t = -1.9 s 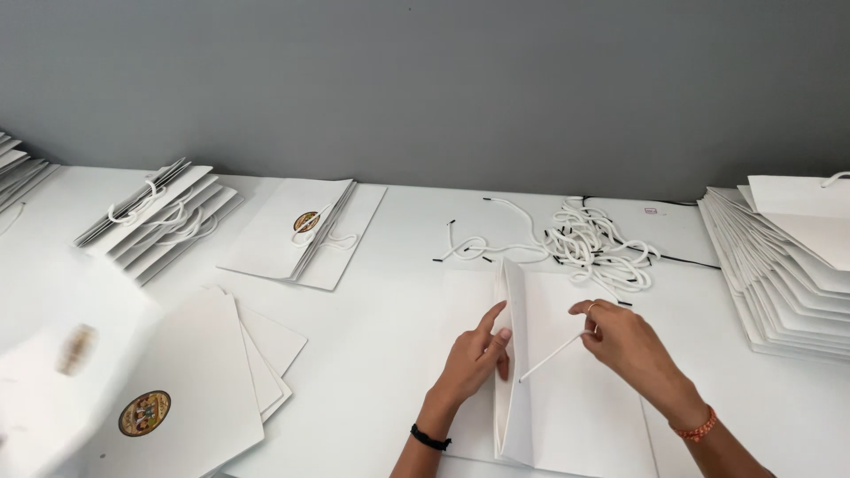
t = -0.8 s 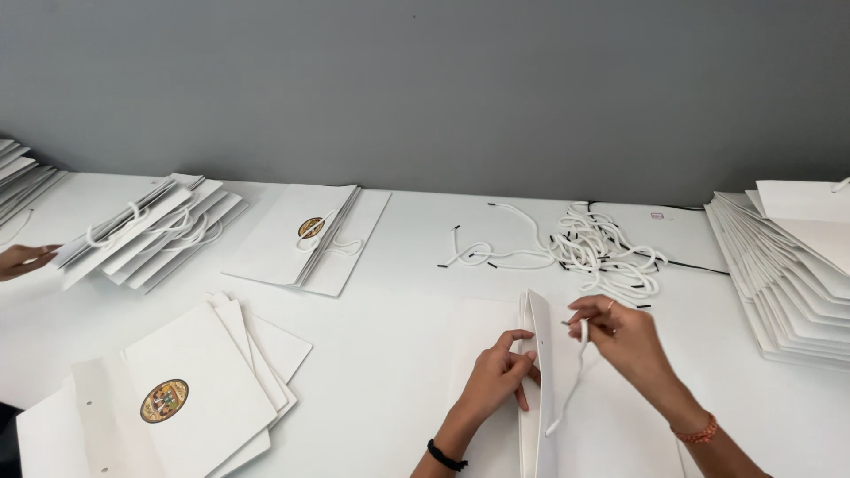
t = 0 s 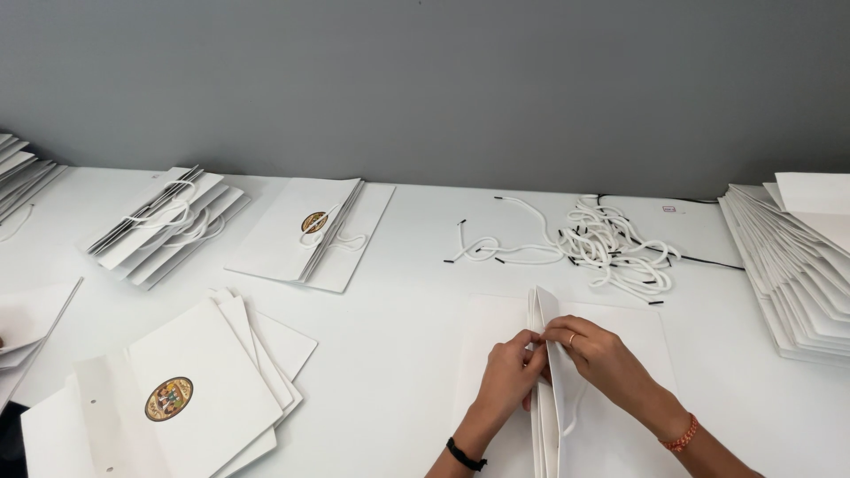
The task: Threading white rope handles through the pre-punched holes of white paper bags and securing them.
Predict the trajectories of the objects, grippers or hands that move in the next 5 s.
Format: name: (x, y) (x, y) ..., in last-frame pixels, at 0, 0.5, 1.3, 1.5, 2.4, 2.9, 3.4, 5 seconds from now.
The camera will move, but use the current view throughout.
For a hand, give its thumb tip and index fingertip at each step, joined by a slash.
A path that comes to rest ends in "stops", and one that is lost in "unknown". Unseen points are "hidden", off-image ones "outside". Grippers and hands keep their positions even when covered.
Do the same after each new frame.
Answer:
white paper bag with round logo: (545, 388) (547, 394) (559, 396) (559, 394) (546, 392) (542, 385) (542, 344) outside
white rope handle: (578, 398) (577, 398) (586, 339) (643, 356) (657, 331) (589, 343) hidden outside
left hand: (544, 346)/(547, 351) (544, 351)/(542, 348) (559, 358)/(557, 359) (563, 364)/(537, 327) (538, 357)/(525, 333) (481, 317)/(434, 302) (444, 299)/(452, 287) (553, 384)/(571, 362)
right hand: (563, 344)/(549, 334) (556, 351)/(542, 343) (593, 308)/(580, 313) (622, 314)/(606, 300) (659, 278)/(655, 258) (573, 343)/(578, 300) (635, 360)/(592, 301) unknown

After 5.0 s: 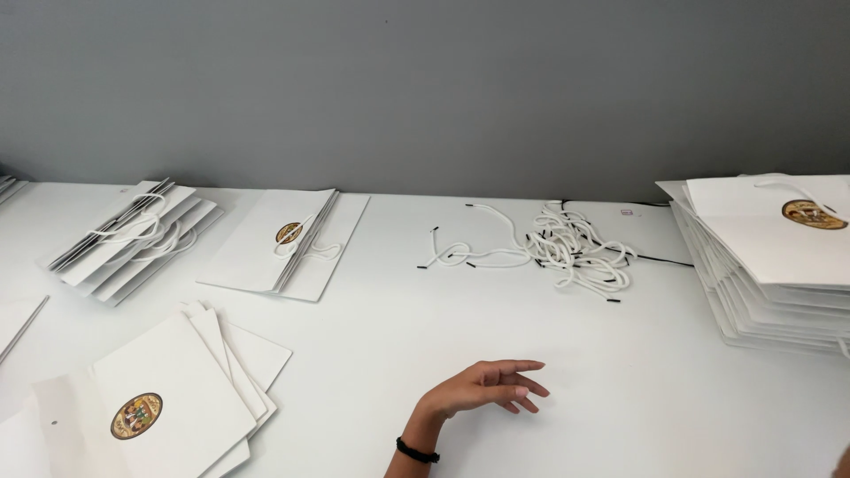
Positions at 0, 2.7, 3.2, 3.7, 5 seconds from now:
stack of flat white paper bags: (194, 398) (190, 405) (367, 398) (429, 385) (429, 385)
white paper bag with round logo: (133, 416) (175, 380) (359, 378) (446, 365) (484, 386)
left hand: (523, 388)/(541, 366) (170, 465)/(159, 462) (435, 424)/(447, 416) unknown

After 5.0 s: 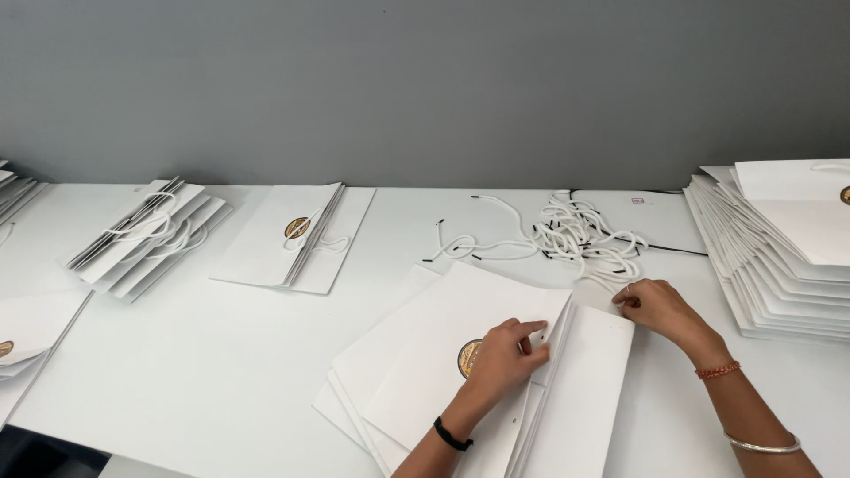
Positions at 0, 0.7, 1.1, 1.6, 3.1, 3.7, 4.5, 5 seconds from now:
white paper bag with round logo: (498, 374) (497, 365) (499, 364) (498, 364) (492, 357) (490, 350) (494, 342) (490, 343)
white rope handle: (600, 281) (586, 267) (532, 257) (531, 256) (478, 319) (495, 296) (486, 289) (481, 296)
left hand: (547, 352)/(543, 325) (520, 324)/(523, 319) (524, 327)/(522, 330) (527, 331)/(527, 332) (427, 298)/(434, 292) (510, 379)/(506, 372) (512, 369)/(512, 366) (516, 386)/(510, 377)
right hand: (626, 311)/(617, 303) (634, 296)/(630, 292) (542, 325)/(540, 317) (534, 335)/(532, 325) (550, 336)/(540, 311) (538, 355)/(546, 338) (540, 363)/(548, 365) (527, 395)/(540, 390)

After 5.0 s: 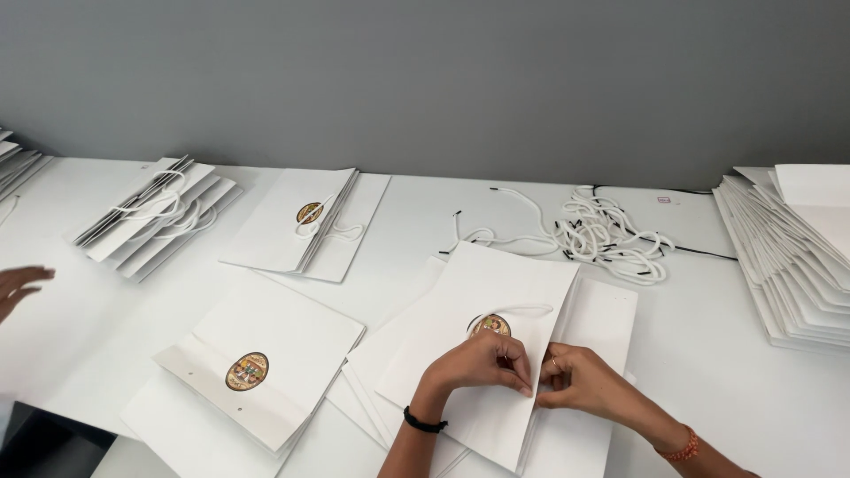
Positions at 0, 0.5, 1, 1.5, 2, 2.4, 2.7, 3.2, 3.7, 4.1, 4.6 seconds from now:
white paper bag with round logo: (502, 348) (498, 356) (501, 357) (499, 361) (528, 353) stops
white rope handle: (511, 311) (509, 313) (504, 311) (475, 307) stops
white rope handle: hidden hidden (628, 283) (624, 282) (676, 259) (583, 364) (575, 346) (582, 346) (557, 358) (589, 351) (582, 342)
left hand: (528, 393)/(521, 383) (512, 384)/(509, 376) (503, 343)/(489, 320) (549, 368)/(514, 326) (510, 321)/(492, 274) (511, 342)/(485, 276) (508, 345)/(508, 330) (510, 353)/(513, 347) (512, 370)/(509, 356) (514, 371)/(516, 358) (516, 366)/(507, 361)
right hand: (538, 402)/(551, 397) (553, 406)/(530, 379) (604, 305)/(600, 301) (649, 295)/(648, 289) (733, 270)/(734, 274) (612, 345)/(614, 333) (563, 415)/(550, 394) (567, 412)/(568, 406) (534, 372)/(531, 367) (536, 368)/(538, 365) (535, 370)/(531, 356)

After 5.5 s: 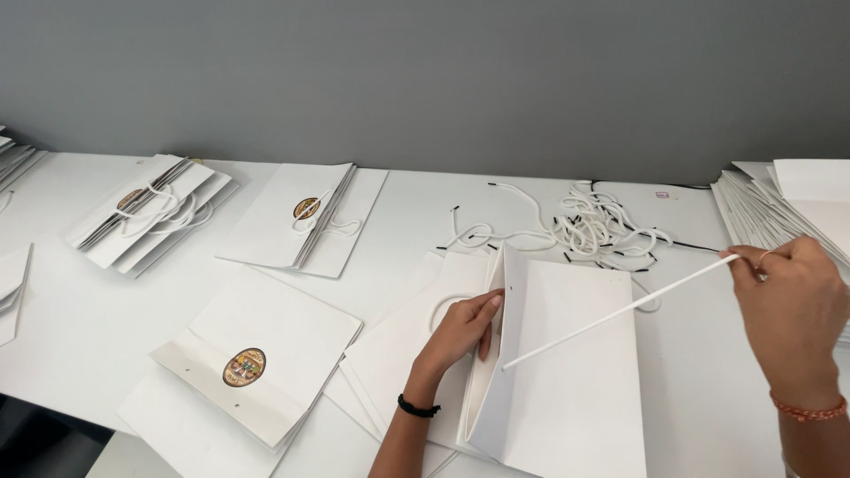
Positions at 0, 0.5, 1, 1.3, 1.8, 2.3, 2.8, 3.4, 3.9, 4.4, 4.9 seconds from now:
white paper bag with round logo: (525, 365) (528, 372) (510, 365) (529, 386) (531, 386) (533, 390) (538, 387) (510, 376) (516, 375) (532, 339) (559, 308)
white rope handle: (442, 303) (442, 303) hidden hidden hidden hidden hidden (510, 344) (576, 356) (599, 350) (654, 295)
white rope handle: (622, 311) (628, 321) (581, 343) (566, 379) (569, 385) (570, 381) (581, 339) (586, 361) (618, 358) (642, 328) (678, 307)
left hand: (499, 300)/(506, 294) (513, 327)/(520, 339) (495, 317)/(506, 285) (520, 339)/(536, 313) (539, 334)/(538, 322) (539, 332)/(534, 328) (539, 331)/(534, 332) (502, 313)/(531, 289) (553, 375)/(550, 327) (480, 280)/(439, 261) (475, 298)/(477, 265)
right hand: (727, 264)/(739, 259) (711, 250)/(703, 246) (591, 305)/(584, 299) (562, 323)/(555, 317) (566, 333)/(554, 325) (556, 343)/(541, 308) (602, 306)/(589, 293) (568, 344)/(564, 324) (607, 313)/(616, 282) (605, 316)/(598, 287) (742, 322)/(745, 302)

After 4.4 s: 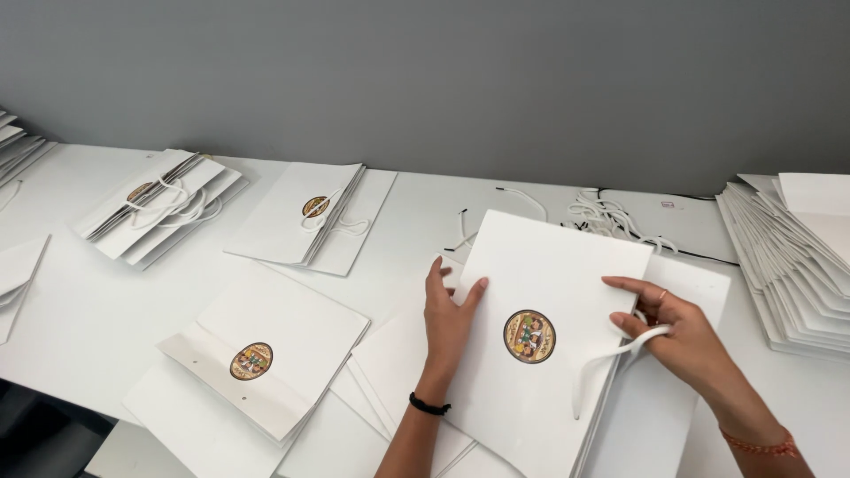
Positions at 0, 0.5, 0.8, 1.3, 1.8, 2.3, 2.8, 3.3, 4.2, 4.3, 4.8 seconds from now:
white paper bag with round logo: (538, 343) (568, 311) (591, 277) (701, 257) (804, 238) (828, 216) (839, 213) stops
white rope handle: (604, 356) (662, 302) (661, 223) (743, 198) (819, 175) (846, 167) outside hidden hidden hidden hidden
white rope handle: (647, 336) (684, 316) (696, 233) hidden hidden hidden hidden hidden hidden hidden hidden
white paper bag with round logo: hidden hidden (495, 362) (495, 362) (495, 362) (495, 362) (495, 362) (499, 357) (531, 375) stops
white rope handle: hidden hidden hidden (634, 294) (634, 294) (634, 294) (634, 294) (633, 279) (660, 332) stops
left hand: (486, 283)/(446, 262) (483, 300)/(485, 267) (500, 321)/(501, 287) (480, 301)/(469, 246) (487, 296)/(505, 264) (499, 296)/(520, 279) (545, 346)/(511, 340) (527, 347)/(516, 352) (549, 343)/(549, 356) (552, 344)/(552, 357) (555, 345)/(556, 350)
right hand: (610, 323)/(604, 294) (746, 333)/(749, 314) (561, 397)/(530, 356) unknown

